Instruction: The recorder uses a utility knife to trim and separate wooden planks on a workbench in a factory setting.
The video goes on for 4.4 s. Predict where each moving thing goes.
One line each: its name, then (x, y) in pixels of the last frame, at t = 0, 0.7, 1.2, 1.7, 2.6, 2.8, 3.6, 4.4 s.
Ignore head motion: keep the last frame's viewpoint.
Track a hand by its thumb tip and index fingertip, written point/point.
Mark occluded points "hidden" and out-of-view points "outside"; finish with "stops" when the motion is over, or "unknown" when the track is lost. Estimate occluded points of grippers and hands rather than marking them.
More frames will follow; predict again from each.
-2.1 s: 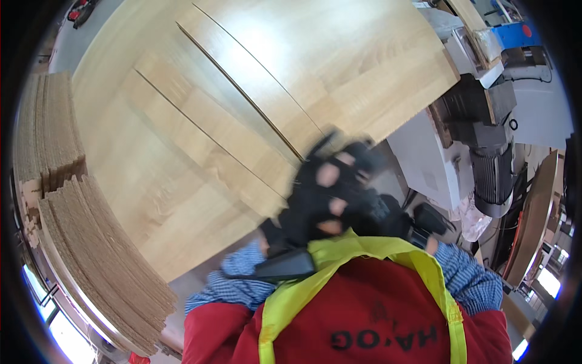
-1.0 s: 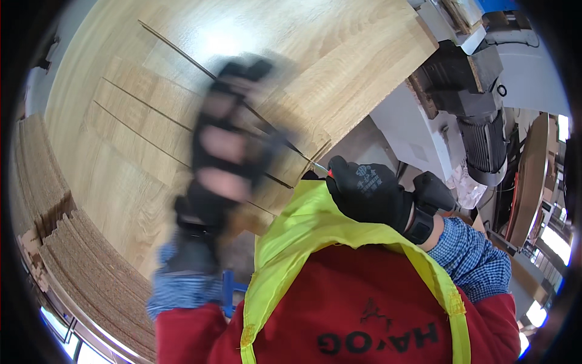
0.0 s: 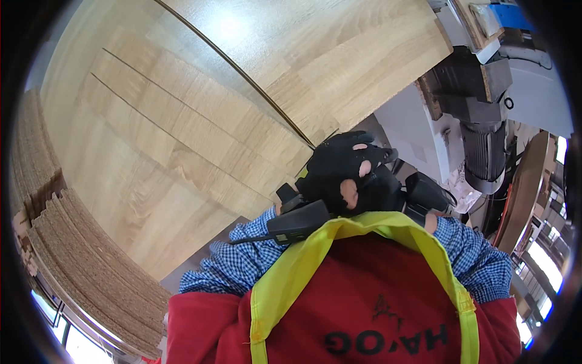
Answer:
red utility knife: hidden (338, 147) hidden hidden hidden (372, 106) (155, 226) (449, 7)
left hand: (376, 176)/(380, 154) (265, 104)/(267, 66) (359, 196)/(377, 183) (378, 183)/(389, 159) (349, 169)/(333, 130) (216, 156)/(154, 168) (132, 255)/(115, 250) outside
right hand: (334, 186)/(327, 170) (348, 162)/(354, 158) (343, 177)/(343, 169) (338, 179)/(337, 177) (354, 175)/(353, 170) (359, 81)/(350, 83) (140, 229)/(150, 227) outside

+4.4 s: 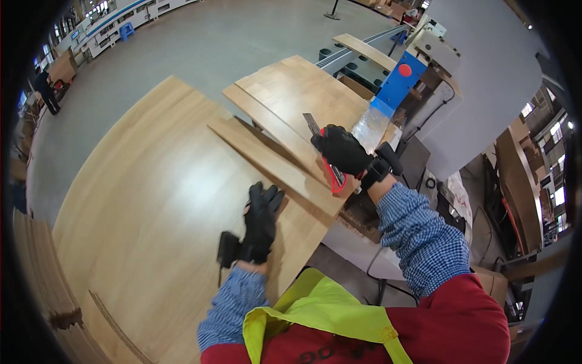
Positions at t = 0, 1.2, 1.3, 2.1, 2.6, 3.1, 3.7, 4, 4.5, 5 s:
red utility knife: (327, 159) (335, 141) (337, 132) (269, 199) (358, 103) (289, 172) (242, 191) (193, 256) (246, 320) (241, 363)
narrow light wood plank: (273, 164) (285, 127) (284, 143) (213, 189) (220, 173) (213, 200) (205, 232) (176, 295) (173, 312) (180, 289)
narrow light wood plank: (277, 132) (302, 114) (303, 124) (245, 180) (247, 157) (232, 171) (224, 222) (193, 278) (196, 289) (194, 283)
narrow light wood plank: (300, 109) (300, 109) (300, 109) (300, 109) (300, 109) (255, 152) (233, 208) (201, 273) (208, 276) (208, 277)
narrow light wood plank: (323, 91) (323, 91) (323, 91) (323, 91) (323, 91) (272, 130) (248, 188) (218, 258) (225, 257) (225, 262)
left hand: (253, 189)/(265, 183) (299, 158)/(295, 142) (285, 169)/(276, 152) (226, 205)/(202, 191) (270, 152)/(263, 138) (231, 192)/(216, 180) (207, 216)/(184, 209) (166, 281)/(146, 274) (193, 335)/(185, 320) (120, 226)/(118, 208)
right hand: (314, 139)/(325, 143) (328, 123)/(335, 127) (325, 120)/(334, 123) (261, 187)/(269, 183) (352, 90)/(355, 94) (280, 165)/(284, 153) (228, 172)/(238, 180) (175, 241)/(185, 237) (243, 314)/(237, 306) (238, 362)/(238, 359)

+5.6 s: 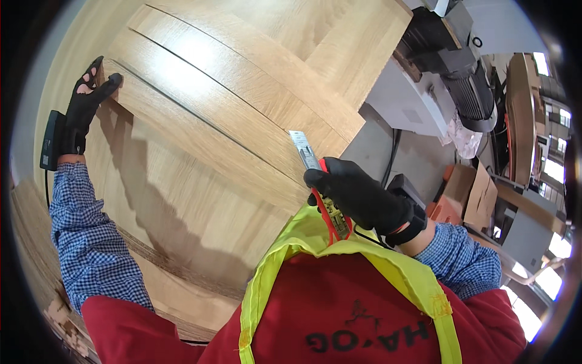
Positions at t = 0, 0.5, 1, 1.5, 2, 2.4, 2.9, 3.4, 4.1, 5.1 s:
red utility knife: (323, 187) (347, 173) hidden hidden hidden (346, 191) (341, 175) (357, 162) hidden hidden
narrow light wood plank: (200, 141) (200, 153) (216, 161) stops
narrow light wood plank: (218, 100) (218, 100) (218, 100) (218, 100) (218, 100) (218, 100) (219, 116) (228, 126) stops
left hand: (111, 80)/(103, 61) (99, 101)/(85, 87) (390, 193)/(391, 180) (382, 193)/(382, 187) (377, 194)/(377, 181) (317, 149)/(303, 116) (134, 46)/(124, 32) (257, 78)/(252, 34) (386, 178)/(391, 158) (389, 164)/(391, 138)
right hand: (307, 178)/(316, 191) (350, 185)/(353, 167) (355, 204)/(343, 187) (341, 204)/(330, 199) (338, 205)/(331, 200) (354, 198)/(352, 190) (333, 174)/(340, 180) (363, 172)/(365, 160) (357, 195)/(357, 170) (363, 184)/(356, 173)

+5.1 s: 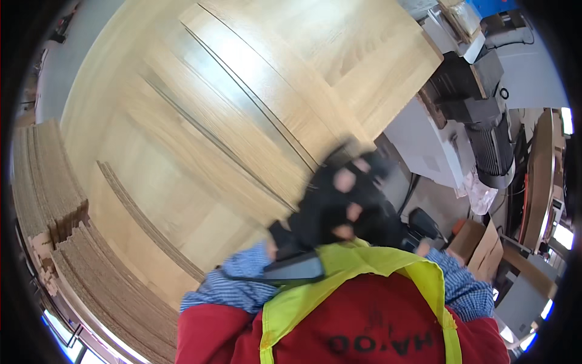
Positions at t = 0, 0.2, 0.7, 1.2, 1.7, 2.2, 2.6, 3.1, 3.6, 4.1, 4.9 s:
red utility knife: hidden (367, 203) (349, 186) hidden hidden hidden hidden hidden (385, 186) (307, 145) (358, 216)
narrow light wood plank: (200, 155) (200, 155) (200, 155) (200, 155) (200, 155) (200, 155) (200, 155) (200, 155) (200, 155) (189, 157) (250, 228)
narrow light wood plank: (223, 127) (223, 127) (223, 127) (223, 127) (223, 127) (223, 127) (223, 127) (223, 127) (223, 127) (213, 136) (264, 196)
narrow light wood plank: (259, 91) (276, 109) (248, 116) (261, 121) (261, 121) (261, 121) (261, 121) (261, 121) (261, 121) (238, 115) (280, 176)
narrow light wood plank: (291, 68) (291, 68) (291, 68) (291, 68) (291, 68) (291, 68) (291, 68) (291, 68) (291, 68) (262, 89) (297, 161)
left hand: (380, 206)/(387, 181) (200, 30)/(177, 6) (176, 34)/(168, 18) (412, 213)/(421, 188) (404, 210)/(412, 183) (385, 212)/(402, 185) (394, 202)/(402, 181) (401, 207)/(404, 188) (369, 201)/(362, 162) (228, 171)/(207, 173) (297, 250)/(291, 231)
right hand: (356, 220)/(352, 208) (360, 218)/(354, 209) (343, 200)/(346, 191) (365, 205)/(366, 189) (368, 219)/(373, 195) (367, 224)/(371, 192) (367, 210)/(368, 202) (365, 210)/(365, 205) (380, 209)/(377, 188) (289, 137)/(299, 125) (348, 209)/(343, 207)

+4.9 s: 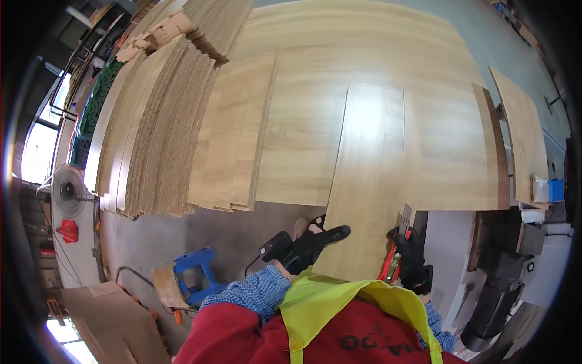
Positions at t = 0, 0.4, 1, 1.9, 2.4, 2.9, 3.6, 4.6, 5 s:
red utility knife: (396, 250) (334, 240) (262, 177) (507, 191) (515, 172) (470, 156) (535, 165) (454, 155) (452, 163)
narrow light wood plank: (344, 182) (271, 176) (218, 142) (212, 125) stops
narrow light wood plank: (359, 182) (288, 172) (219, 140) hidden hidden hidden hidden hidden hidden
narrow light wood plank: (377, 182) (316, 170) (237, 138) hidden hidden hidden hidden hidden hidden
narrow light wood plank: (396, 182) (341, 164) (251, 131) hidden hidden hidden hidden hidden hidden
narrow light wood plank: (514, 136) (514, 136) (514, 136) (514, 136) (499, 129) (464, 110) (463, 109) (426, 120) (418, 121)
narrow light wood plank: hidden hidden hidden (527, 133) (515, 135) (475, 127) (476, 119) (440, 128) (435, 130)
narrow light wood plank: hidden hidden hidden (525, 141) (525, 141) (525, 141) (517, 137) (452, 136) (446, 141)
narrow light wood plank: hidden hidden hidden (538, 146) (538, 146) (538, 146) (530, 141) (471, 134) (466, 138)
left hand: (346, 230)/(349, 220) (272, 223)/(277, 212) (197, 171)/(171, 153) (443, 157)/(443, 145) (487, 141)/(487, 140) (445, 147)/(438, 115) (514, 151)/(512, 143) (427, 129)/(422, 109) (416, 133)/(413, 113)
right hand: (395, 238)/(391, 237) (333, 220)/(331, 221) (254, 163)/(258, 163) (504, 181)/(505, 178) (518, 154)/(519, 164) (471, 149)/(474, 150) (537, 153)/(534, 159) (457, 138)/(457, 150) (454, 147)/(453, 160)

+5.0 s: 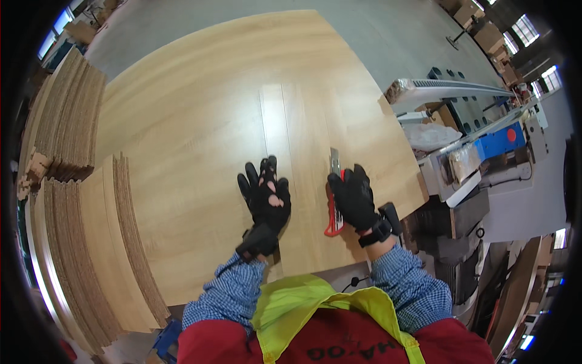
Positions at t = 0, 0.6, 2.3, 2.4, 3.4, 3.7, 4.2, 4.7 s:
red utility knife: (335, 196) (323, 193) (337, 279) (336, 281) hidden hidden hidden (366, 302)
narrow light wood plank: (277, 168) (272, 189) (263, 209) (264, 212) (276, 227) stops
narrow light wood plank: (302, 168) (294, 190) (306, 220) stops
narrow light wood plank: (323, 168) (314, 186) (336, 224) stops
narrow light wood plank: (346, 159) (336, 183) (355, 221) stops
left hand: (281, 181)/(270, 160) (280, 208)/(266, 187) (219, 120)/(214, 96) (221, 124)/(218, 101) (359, 305)/(368, 288) (362, 298)/(374, 281) (356, 303)/(359, 292) (296, 179)/(285, 154)
right hand: (332, 178)/(337, 189) (320, 175)/(328, 176) (328, 280)/(335, 286) (327, 284)/(335, 288) (327, 305)/(325, 299) (332, 295)/(331, 298) (330, 304)/(329, 300) (360, 292)/(357, 292)

